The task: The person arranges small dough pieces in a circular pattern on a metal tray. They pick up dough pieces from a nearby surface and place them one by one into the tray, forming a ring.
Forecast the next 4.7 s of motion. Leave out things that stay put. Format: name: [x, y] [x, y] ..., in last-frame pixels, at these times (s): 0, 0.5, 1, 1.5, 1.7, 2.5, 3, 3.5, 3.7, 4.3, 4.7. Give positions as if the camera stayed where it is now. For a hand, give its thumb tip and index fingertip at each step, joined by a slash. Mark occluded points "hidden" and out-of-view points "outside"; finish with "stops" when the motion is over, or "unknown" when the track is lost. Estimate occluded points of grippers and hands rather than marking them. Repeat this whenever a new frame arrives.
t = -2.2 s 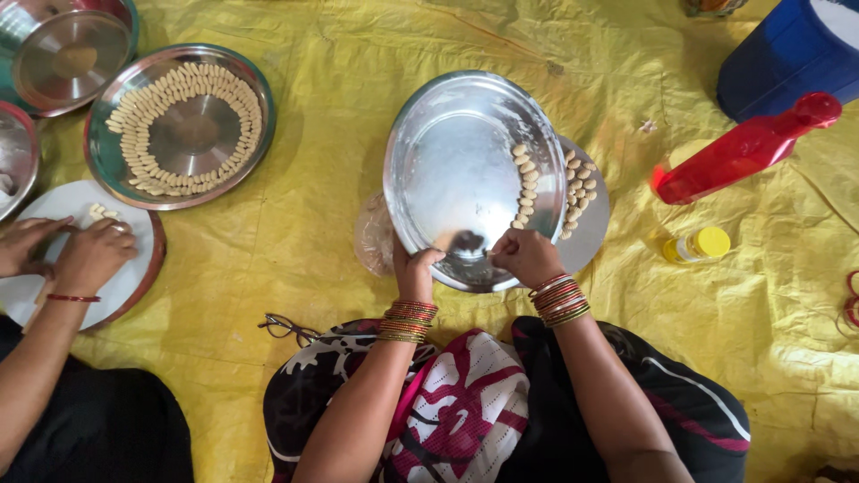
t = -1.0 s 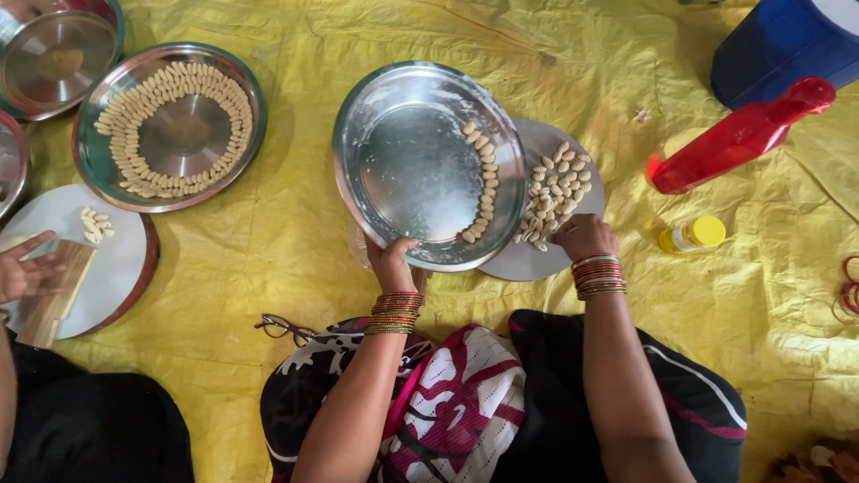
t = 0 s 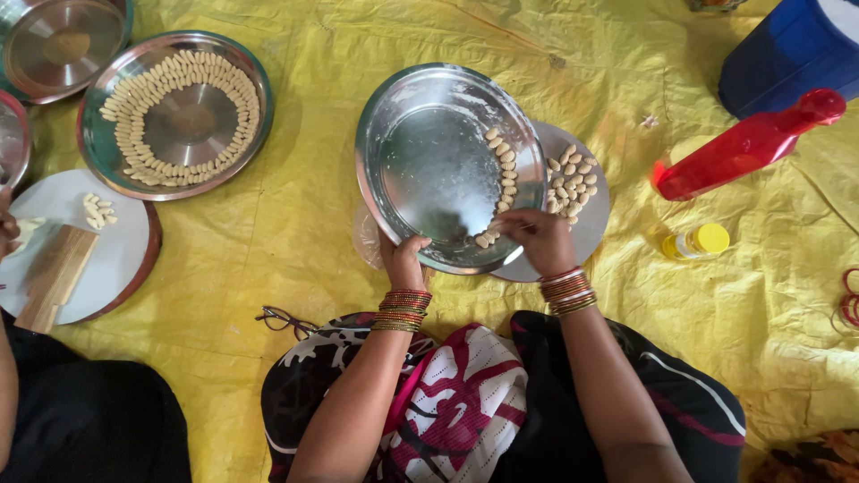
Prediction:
small oval dough piece: [493, 231] [471, 243] [475, 243] [470, 240] [468, 238] [468, 240] [468, 242] hidden hidden hidden hidden
right hand: [503, 227]/[502, 215] [479, 244]/[474, 239] [487, 246]/[480, 241] [563, 218]/[562, 217] [538, 246]/[546, 240] [539, 248]/[546, 244] [542, 240]/[549, 238] [478, 242]/[478, 232] [471, 247]/[468, 241] [537, 208]/[535, 201] [498, 248]/[466, 241]

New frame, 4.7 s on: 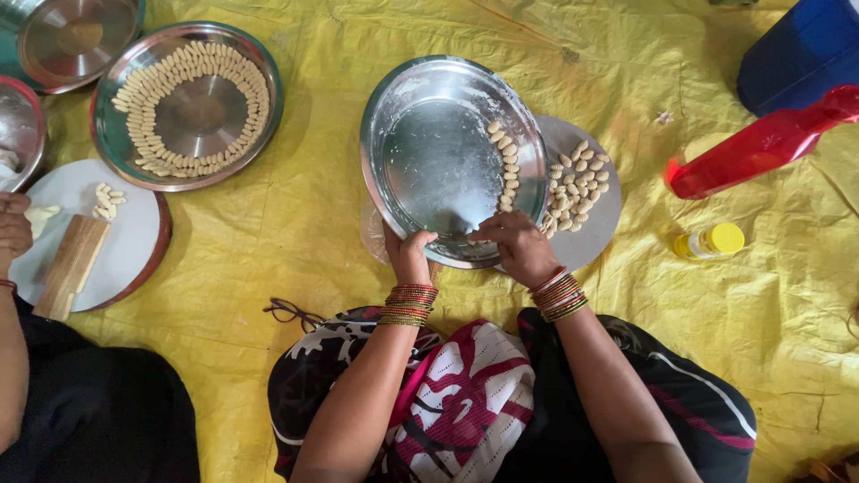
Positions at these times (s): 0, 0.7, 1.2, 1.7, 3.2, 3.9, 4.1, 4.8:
flour-dusted round steel tray: [454, 161] [449, 157] [415, 148] [441, 154] [456, 156] [465, 160] [464, 161] [450, 159]
small oval dough piece: [473, 237] [470, 234] [451, 220] [466, 231] hidden hidden hidden hidden
small oval dough piece: hidden hidden hidden [540, 207] [463, 239] [467, 243] [465, 241] [460, 236]
left hand: [427, 233]/[396, 199] [422, 232]/[389, 197] [403, 225]/[362, 199] [420, 228]/[381, 195] [428, 234]/[396, 196] [434, 237]/[403, 197] [434, 236]/[404, 197] [426, 235]/[391, 200]
right hand: [507, 244]/[475, 236] [552, 208]/[542, 201] [525, 234]/[524, 229] [543, 215]/[545, 204] [536, 210]/[533, 203] [473, 246]/[475, 239] [475, 241]/[477, 235] [487, 238]/[487, 220]

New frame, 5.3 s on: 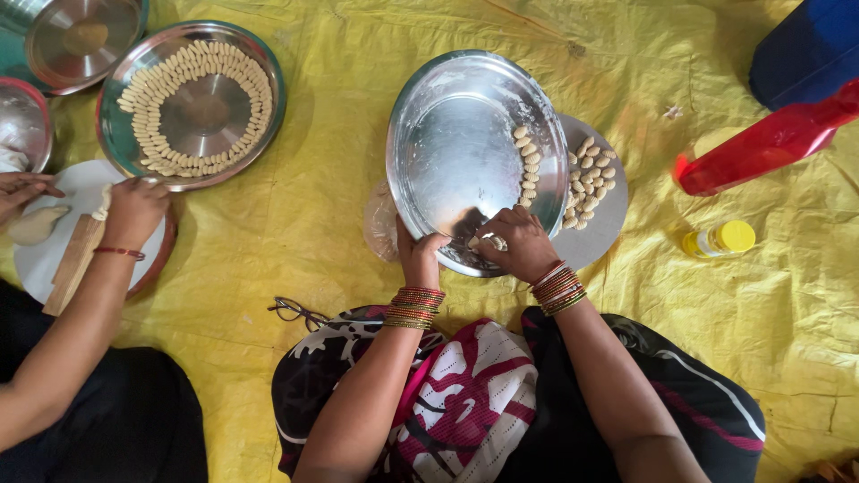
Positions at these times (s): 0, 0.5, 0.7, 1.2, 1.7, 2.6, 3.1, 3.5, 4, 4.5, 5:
flour-dusted round steel tray: [476, 162] [477, 163] [476, 164] [460, 157] [408, 146] [428, 149] [478, 163] [472, 161] [465, 158] [411, 143] [421, 147]
small oval dough piece: [474, 243] [475, 245] [474, 245] [466, 238] [438, 220] [450, 226] hidden hidden hidden hidden hidden
small oval dough piece: hidden hidden hidden hidden hidden [531, 202] [468, 236] [465, 242] [462, 239] [433, 222] [441, 226]
left hand: [441, 237]/[413, 199] [441, 238]/[416, 200] [441, 238]/[414, 198] [432, 235]/[398, 196] [400, 224]/[360, 198] [414, 231]/[369, 202] [445, 241]/[411, 201] [441, 239]/[408, 201] [436, 236]/[403, 197] [405, 227]/[360, 203] [409, 229]/[368, 203]
right hand: [479, 248]/[483, 236] [484, 248]/[483, 236] [483, 249]/[477, 236] [555, 199]/[547, 190] [528, 235]/[532, 223] [539, 208]/[539, 197] [475, 240]/[475, 234] [476, 246]/[471, 242] [535, 203]/[537, 194] [533, 224]/[535, 214] [522, 225]/[525, 211]

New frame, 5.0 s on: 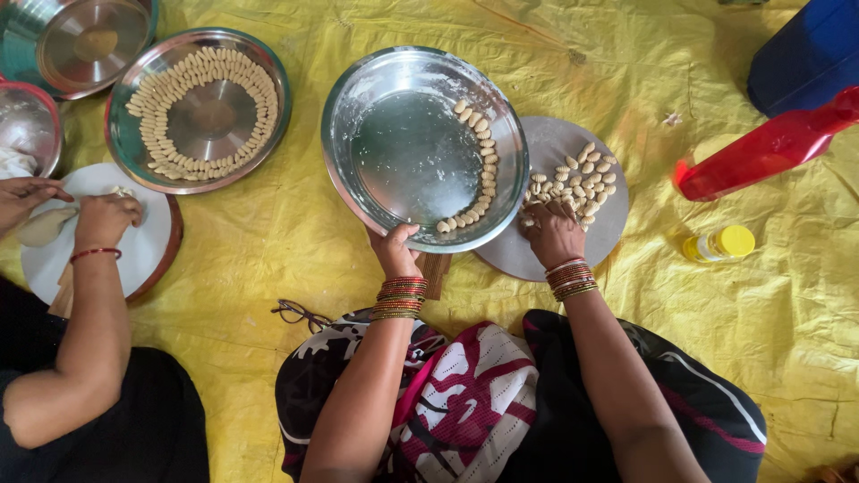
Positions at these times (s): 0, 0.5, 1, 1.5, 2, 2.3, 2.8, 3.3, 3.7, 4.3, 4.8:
flour-dusted round steel tray: [425, 149] [433, 151] [438, 154] [462, 161] [494, 172] [493, 171] [486, 170] [486, 169] [492, 173] stops
small oval dough piece: [444, 227] [446, 229] [447, 233] [460, 241] hidden hidden hidden hidden hidden hidden hidden
small oval dough piece: hidden hidden [535, 215] [547, 200] [477, 237] [471, 242] [465, 248] stops
left hand: [413, 230]/[373, 203] [417, 230]/[375, 201] [419, 232]/[377, 198] [434, 237]/[402, 197] [455, 246]/[429, 206] [453, 245]/[429, 206] [448, 242]/[419, 202] [448, 244]/[419, 203] [451, 248]/[428, 205] stops
right hand: [525, 227]/[528, 213] [534, 225]/[536, 213] [540, 215]/[541, 206] [556, 204]/[548, 193] [483, 240]/[483, 228] [477, 248]/[476, 233] [477, 252]/[471, 243] [588, 198]/[588, 187] [546, 224]/[537, 217] [542, 230]/[534, 219] [541, 233]/[536, 222]

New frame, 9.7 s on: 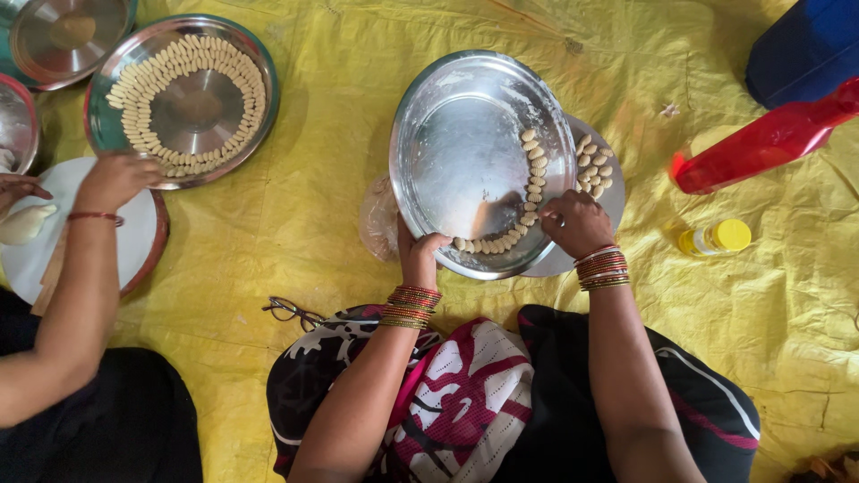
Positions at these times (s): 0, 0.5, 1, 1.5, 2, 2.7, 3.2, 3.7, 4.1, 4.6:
right hand: [546, 220]/[544, 218] [545, 213]/[535, 202] [551, 213]/[543, 201] [543, 213]/[547, 211] [540, 216]/[543, 208] [541, 212]/[533, 208] [539, 211]/[531, 214] [536, 217]/[531, 212] [551, 206]/[539, 197] [557, 207]/[547, 199]

